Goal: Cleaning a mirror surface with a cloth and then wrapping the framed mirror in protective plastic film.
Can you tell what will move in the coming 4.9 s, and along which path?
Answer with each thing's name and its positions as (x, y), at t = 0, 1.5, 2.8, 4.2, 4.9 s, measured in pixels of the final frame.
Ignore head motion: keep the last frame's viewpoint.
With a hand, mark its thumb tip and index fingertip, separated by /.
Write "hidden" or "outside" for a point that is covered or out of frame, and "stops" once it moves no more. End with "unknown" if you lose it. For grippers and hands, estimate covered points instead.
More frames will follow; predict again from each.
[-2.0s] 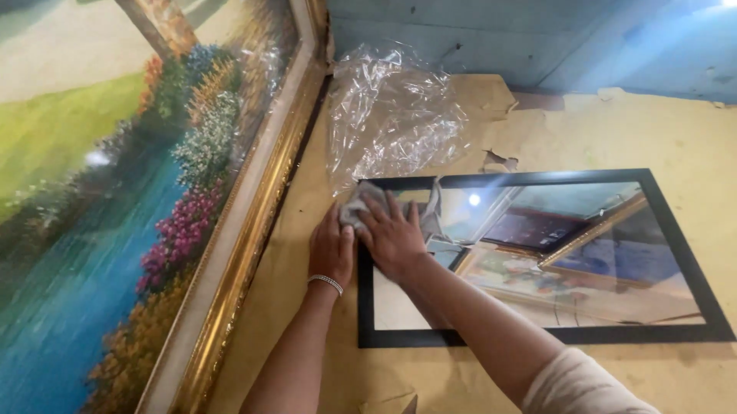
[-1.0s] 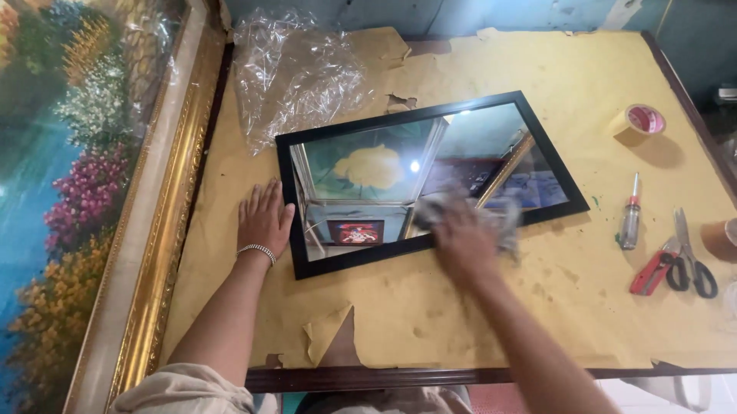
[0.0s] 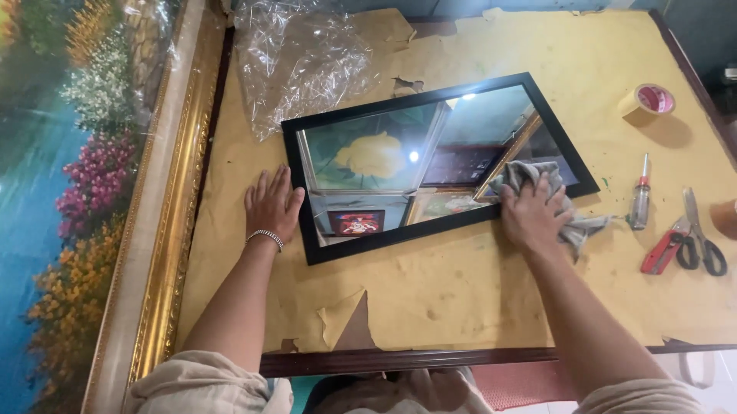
gray cleaning cloth: (544, 198) (589, 185) (365, 192) (371, 213) (574, 177)
left hand: (301, 190)/(288, 169) (305, 180)/(288, 148) (292, 171)/(285, 146) (311, 172)/(270, 151) (598, 256)/(564, 220)
right hand: (504, 189)/(526, 180) (566, 173)/(584, 159) (334, 207)/(333, 187) (352, 241)/(357, 214) (641, 169)/(623, 175)

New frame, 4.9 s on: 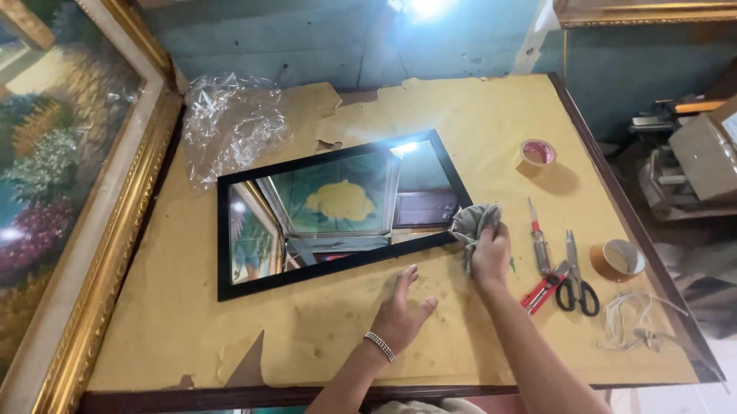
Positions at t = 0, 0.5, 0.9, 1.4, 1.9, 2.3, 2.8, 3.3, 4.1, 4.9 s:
gray cleaning cloth: (476, 225) (278, 278) (146, 316) stops
clear plastic film: (234, 124) (234, 124) (234, 124) (234, 124) (226, 95) (275, 147) (276, 215) (278, 221) (333, 89) (318, 209)
left hand: (433, 301)/(416, 269) (273, 297)/(265, 301) (179, 310)/(125, 305) (196, 198)/(193, 198) (167, 89)/(175, 79) (268, 157)/(266, 136) (239, 272)/(225, 292) (324, 222)/(321, 219) (112, 125)/(109, 126) (393, 198)/(366, 173)
right hand: (491, 222)/(485, 227) (355, 264)/(339, 272) (319, 261)/(314, 264) (322, 235)/(314, 239) (384, 236)/(375, 242) (370, 146)/(376, 177) (341, 205)/(346, 202) (355, 223)/(364, 218) (526, 94)/(522, 88) (359, 229)/(352, 213)

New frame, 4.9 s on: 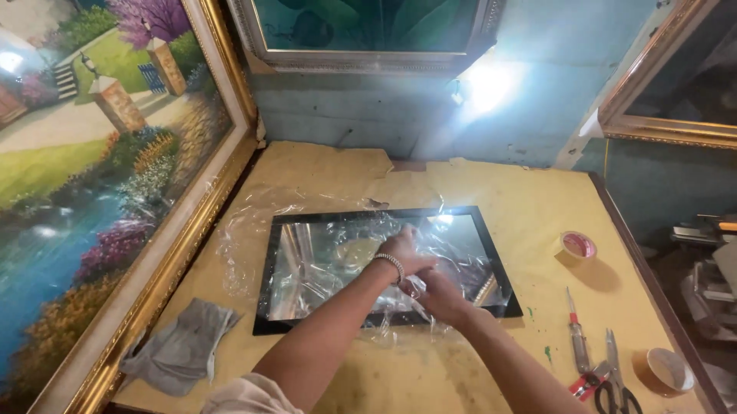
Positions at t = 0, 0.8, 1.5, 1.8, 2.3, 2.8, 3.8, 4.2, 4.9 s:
clear plastic film: (363, 262) (398, 84) (379, 246) (383, 259) (386, 262) (391, 266) (380, 255) (387, 264) (389, 275)
left hand: (440, 265)/(416, 237) outside (238, 288)/(206, 286) (255, 287)/(221, 282) (202, 299)/(200, 337) (260, 266)/(247, 291) (353, 266)/(342, 241) (340, 245)/(328, 225) (354, 233)/(336, 211)
right hand: (403, 289)/(398, 272) (677, 53)/(644, 36) (485, 292)/(492, 280) (504, 288)/(527, 283) (567, 290)/(569, 303) (468, 285)/(471, 268) (396, 258)/(398, 239) (450, 229)/(454, 222) (512, 214)/(516, 220)

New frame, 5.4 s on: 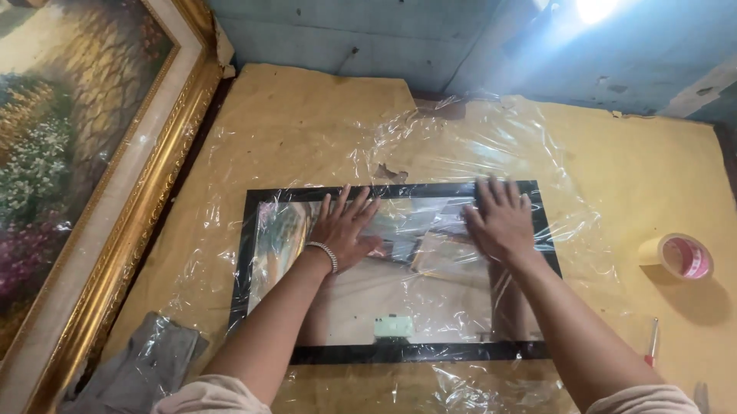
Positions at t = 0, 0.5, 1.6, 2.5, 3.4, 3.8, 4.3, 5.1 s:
clear plastic film: (403, 259) (403, 259) (386, 265) (390, 257) stops
left hand: (381, 242)/(378, 201) (257, 250)/(230, 223) (346, 381)/(329, 338) (341, 398)/(325, 347) outside (314, 396)/(281, 357) (339, 332)/(325, 305) (311, 160)/(300, 144)
right hand: (462, 207)/(477, 180) (497, 238)/(518, 210) outside outside (676, 404)/(686, 413) (515, 393)/(529, 356) (490, 340)/(510, 309) (475, 147)/(479, 140)

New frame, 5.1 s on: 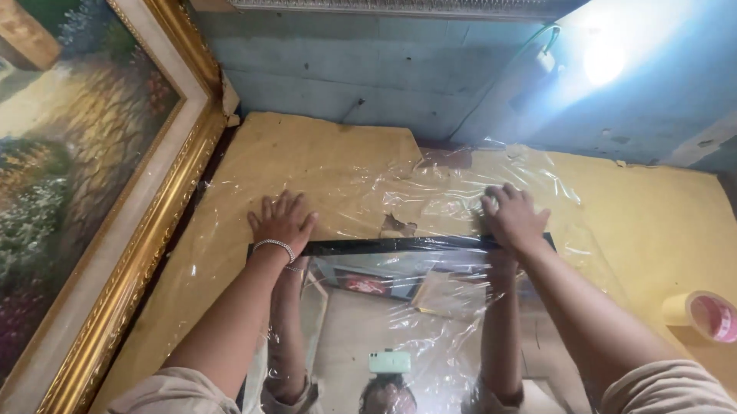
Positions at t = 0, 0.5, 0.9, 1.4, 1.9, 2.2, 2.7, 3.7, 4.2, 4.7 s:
clear plastic film: (403, 299) (405, 288) (403, 310) (403, 310) (403, 310) (403, 310) (403, 310) (403, 310) (411, 316) (457, 321)
left hand: (314, 213)/(302, 195) (313, 206)/(289, 183) (385, 223)/(389, 200) (250, 310)/(209, 281) (266, 377)/(231, 340) (298, 404)/(277, 356) (309, 347)/(298, 304) (338, 327)/(344, 310) (235, 319)/(226, 298) outside/(470, 409)
right hand: (484, 198)/(486, 191) (552, 172)/(555, 176) (397, 241)/(393, 206) (526, 294)/(549, 263) (545, 385)/(566, 349) (518, 399)/(536, 359) (474, 407)/(488, 359) (472, 400)/(487, 349) (471, 382)/(490, 344) (430, 351)/(482, 317)

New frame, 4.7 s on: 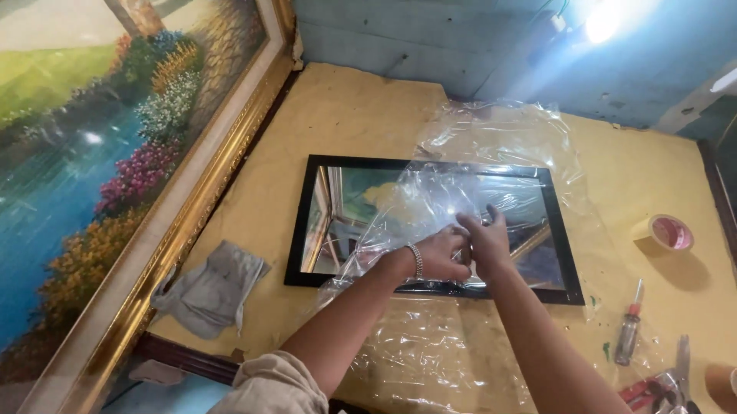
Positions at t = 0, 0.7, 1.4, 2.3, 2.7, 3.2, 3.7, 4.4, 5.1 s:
black-framed mirror: (431, 227) (431, 227) (431, 227) (431, 227) (431, 227) (431, 227) (431, 227) (434, 237) outside
clear plastic film: (466, 247) (464, 251) (463, 252) (438, 236) (425, 238) (429, 242) (429, 242) (429, 236) (544, 73)
left hand: (474, 277)/(475, 260) (411, 221)/(409, 217) (407, 211)/(406, 211) (264, 121)/(285, 145) (404, 244)/(404, 235) (331, 204)/(311, 184) (353, 182)/(340, 157) (317, 189)/(303, 204) outside
right hand: (452, 212)/(490, 203) (480, 257)/(497, 243) (479, 257)/(495, 247) (385, 151)/(383, 155) (383, 178)/(377, 180) (479, 212)/(494, 197) (445, 185)/(452, 168) (558, 211)/(560, 214) outside

